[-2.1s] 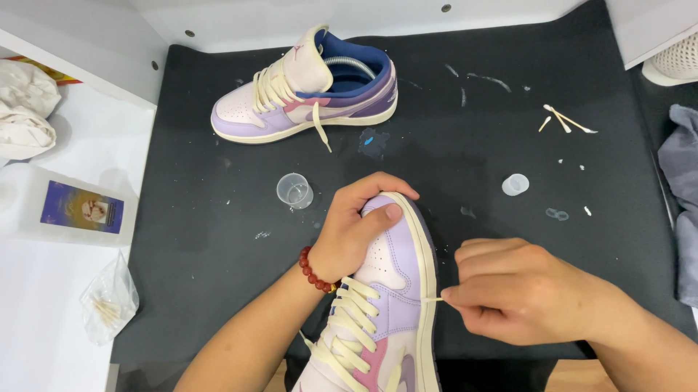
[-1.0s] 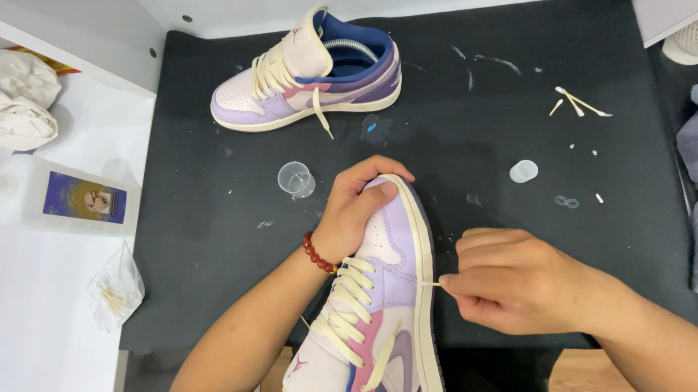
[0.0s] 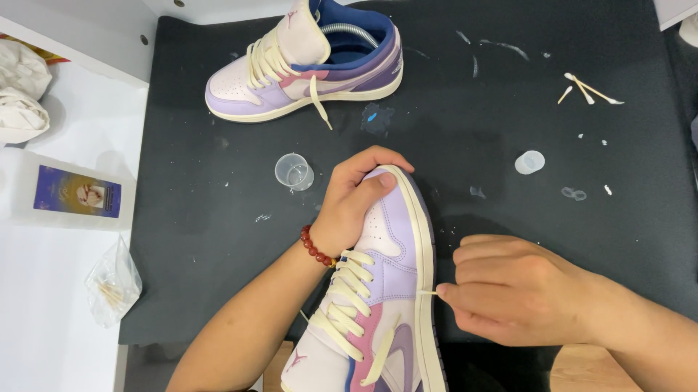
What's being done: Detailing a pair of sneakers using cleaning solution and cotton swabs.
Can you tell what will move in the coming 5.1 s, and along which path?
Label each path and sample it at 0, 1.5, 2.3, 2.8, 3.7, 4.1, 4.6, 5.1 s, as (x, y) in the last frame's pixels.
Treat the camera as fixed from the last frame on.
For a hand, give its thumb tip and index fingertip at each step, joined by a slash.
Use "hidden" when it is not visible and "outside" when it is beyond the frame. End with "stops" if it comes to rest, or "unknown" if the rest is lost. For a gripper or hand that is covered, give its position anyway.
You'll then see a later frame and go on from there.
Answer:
lilac and pink sneaker: (371, 294) (373, 297) (368, 294) (366, 294) (392, 313) (388, 317) stops
cotton swab: (442, 292) (443, 300) (440, 302) (445, 299) (466, 227) (468, 245) (483, 233) (477, 234)
left hand: (392, 180)/(408, 173) (392, 182)/(407, 172) (389, 181)/(405, 171) (386, 181)/(404, 172) (399, 217)/(427, 182) (398, 219)/(426, 185) (392, 219)/(424, 189) (389, 218)/(421, 188)
right hand: (445, 304)/(472, 307) (440, 313)/(473, 316) (444, 325)/(464, 319) (447, 300)/(469, 301) (463, 239)/(461, 224) (464, 237)/(462, 225) (468, 238)/(468, 232) (462, 242)/(473, 241)

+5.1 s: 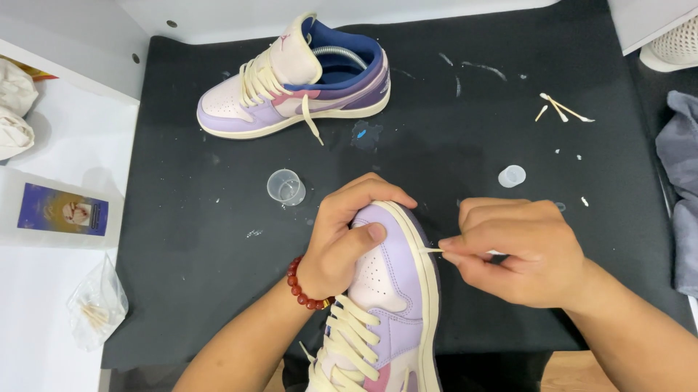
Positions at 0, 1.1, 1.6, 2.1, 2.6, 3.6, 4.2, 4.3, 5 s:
lilac and pink sneaker: (374, 335) (415, 338) (404, 330) (404, 314) stops
cotton swab: (462, 252) (488, 206) (465, 234) (459, 243) (459, 250) (452, 252) (451, 247) (445, 248) (448, 253)
left hand: (377, 238)/(407, 208) (415, 254)/(413, 209) (411, 315)/(430, 249) (414, 319)/(439, 262) (413, 323)/(436, 267) (410, 318)/(432, 265) (412, 320)/(433, 265) (411, 321)/(432, 268) (409, 322)/(428, 269)
right hand: (448, 260)/(458, 258) (475, 215)/(476, 212) (464, 243)/(460, 241) (462, 262)/(457, 257) (467, 266)/(459, 262) (457, 267)/(455, 264) (450, 265)/(451, 262) (446, 266)/(448, 261) (442, 271)/(431, 265)

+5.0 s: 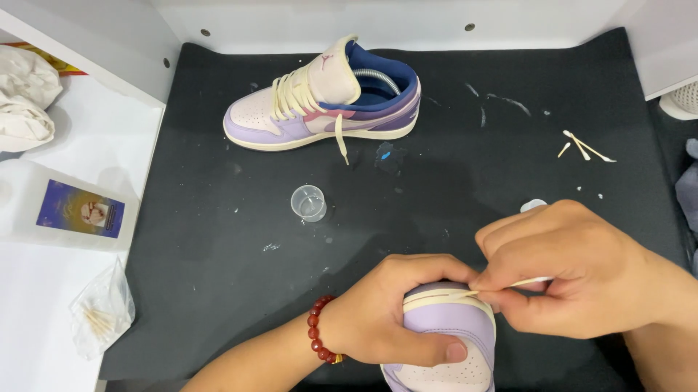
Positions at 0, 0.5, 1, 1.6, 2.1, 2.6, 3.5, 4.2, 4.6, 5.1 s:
lilac and pink sneaker: (447, 352) (442, 354) (444, 354) (443, 355) (441, 354) (443, 355) (439, 372) outside (663, 316) (652, 317)
cotton swab: (499, 286) (488, 291) (499, 281) (498, 286) (486, 283) (499, 295) (553, 230) outside outside (692, 314)
left hand: (457, 357)/(473, 301) (453, 356)/(470, 299) (454, 354)/(474, 297) (452, 357)/(473, 300) (453, 356)/(474, 303) (454, 355)/(476, 299) (406, 294)/(485, 314) unknown
right hand: (491, 305)/(482, 298) (491, 306)/(481, 299) (489, 295)/(482, 293) (496, 295)/(486, 297) (486, 296)/(497, 299) (498, 305)/(490, 303) (534, 241)/(540, 240) outside outside (662, 305)/outside

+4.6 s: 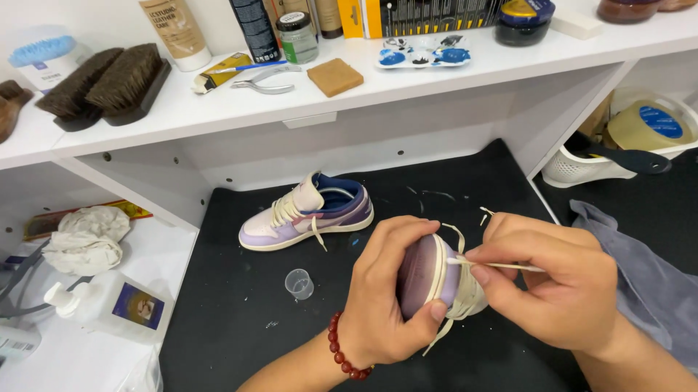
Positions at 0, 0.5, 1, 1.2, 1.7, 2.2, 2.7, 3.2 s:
lilac and pink sneaker: (444, 278) (435, 277) (434, 279) (435, 282) (433, 279) (430, 271) (418, 251) (395, 238)
cotton swab: (496, 265) (473, 280) (467, 299) (466, 291) (462, 283) (454, 292) (432, 290) (405, 287)
left hand: (440, 306)/(423, 229) (437, 315)/(430, 233) (414, 303)/(435, 241) (416, 300)/(437, 243) (415, 291)/(434, 237) (412, 285)/(428, 231) (405, 251)/(414, 209) (381, 226)/(385, 190)
right hand: (479, 269)/(480, 253) (467, 281)/(466, 267) (461, 292)/(459, 277) (462, 292)/(461, 280) (460, 295)/(458, 276) (453, 300)/(452, 284) (433, 294)/(430, 280) (404, 284)/(409, 280)

